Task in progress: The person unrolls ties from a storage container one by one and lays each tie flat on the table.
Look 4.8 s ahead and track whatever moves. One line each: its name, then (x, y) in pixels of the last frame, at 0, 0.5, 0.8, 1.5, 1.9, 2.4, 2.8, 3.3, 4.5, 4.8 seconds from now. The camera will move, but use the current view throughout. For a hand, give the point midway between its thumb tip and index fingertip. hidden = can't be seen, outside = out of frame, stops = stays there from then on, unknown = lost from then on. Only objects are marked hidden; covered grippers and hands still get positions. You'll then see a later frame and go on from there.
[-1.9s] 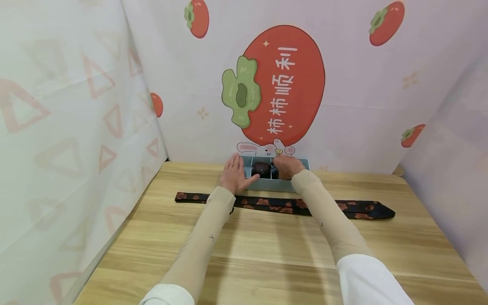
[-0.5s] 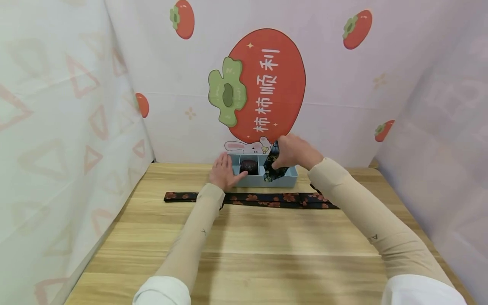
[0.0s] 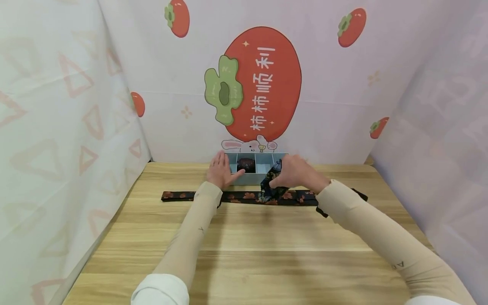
blue floral tie: (273, 184) (268, 210) (265, 218) (267, 223) (269, 223) (272, 222) (272, 222) (276, 224) (280, 221) (282, 220)
right hand: (279, 184) (275, 208) (272, 216) (272, 220) (277, 218) (292, 210) (281, 204) (270, 212) (289, 211) (296, 211)

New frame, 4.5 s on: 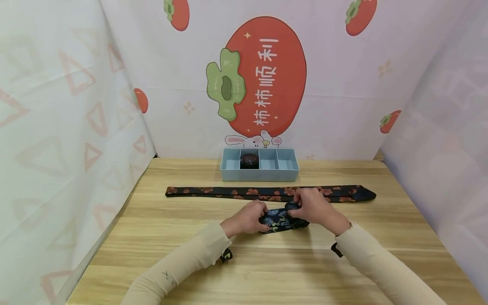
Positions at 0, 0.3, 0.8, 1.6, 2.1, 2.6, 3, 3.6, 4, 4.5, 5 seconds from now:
left hand: (269, 223) (268, 222) (264, 222) (260, 222) (257, 222) (256, 222) (254, 222) (253, 223) (251, 222) (249, 223) (246, 222)
right hand: (292, 210) (299, 210) (291, 208) (301, 214) (303, 212) (301, 216) (306, 216) (299, 218) (309, 217) (314, 215) (309, 216)

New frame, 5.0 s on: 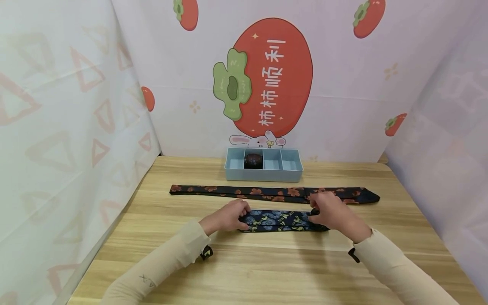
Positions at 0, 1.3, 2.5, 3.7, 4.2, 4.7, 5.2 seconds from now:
blue floral tie: (281, 220) (277, 220) (272, 218) stops
left hand: (250, 221) (239, 220) (226, 218) (221, 217) (221, 218) (213, 217) (212, 218)
right hand: (313, 217) (316, 219) (319, 218) (329, 218) (329, 214) (328, 215) (334, 213)

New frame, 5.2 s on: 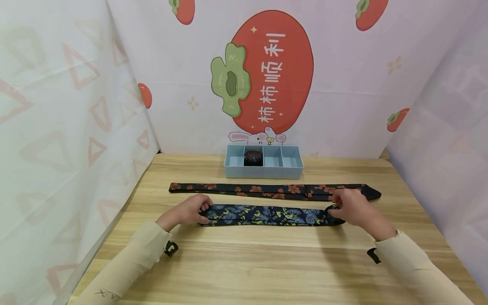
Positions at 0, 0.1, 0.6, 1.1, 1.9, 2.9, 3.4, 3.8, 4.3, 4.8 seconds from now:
left hand: (210, 215) (210, 215) (208, 215) (208, 215) (200, 216) (196, 216) (196, 216) (193, 215) (193, 215) (187, 216)
right hand: (333, 211) (329, 212) (336, 215) (336, 214) (342, 214) (347, 214) (339, 214) (354, 213) (349, 211) (358, 213)

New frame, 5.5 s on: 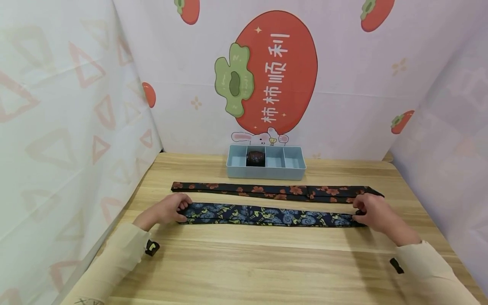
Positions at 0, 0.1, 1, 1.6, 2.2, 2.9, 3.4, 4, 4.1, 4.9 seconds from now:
left hand: (188, 214) (186, 213) (182, 213) (178, 211) (181, 208) (209, 166) (236, 155) (243, 158) stops
right hand: (357, 216) (363, 214) (366, 214) (384, 212) (386, 212) (336, 169) (285, 153) (257, 155) (256, 156) (254, 163)

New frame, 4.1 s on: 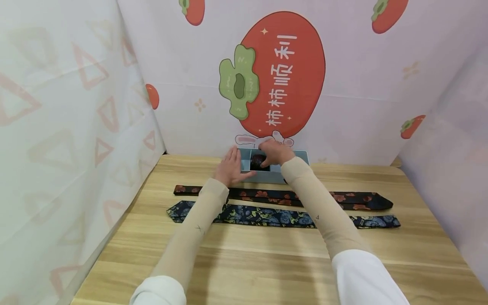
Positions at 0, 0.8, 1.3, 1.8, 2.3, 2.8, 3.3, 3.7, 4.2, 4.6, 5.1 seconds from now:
dark brown patterned tie: (258, 162) (254, 162) (254, 162) (254, 161) (257, 153) (267, 147) (277, 169) (281, 201) (280, 238) (278, 243) (281, 244)
right hand: (260, 160) (258, 166) (257, 167) (256, 166) (258, 154) (267, 147) (279, 173) (283, 208) (283, 237) (279, 243) (282, 244)

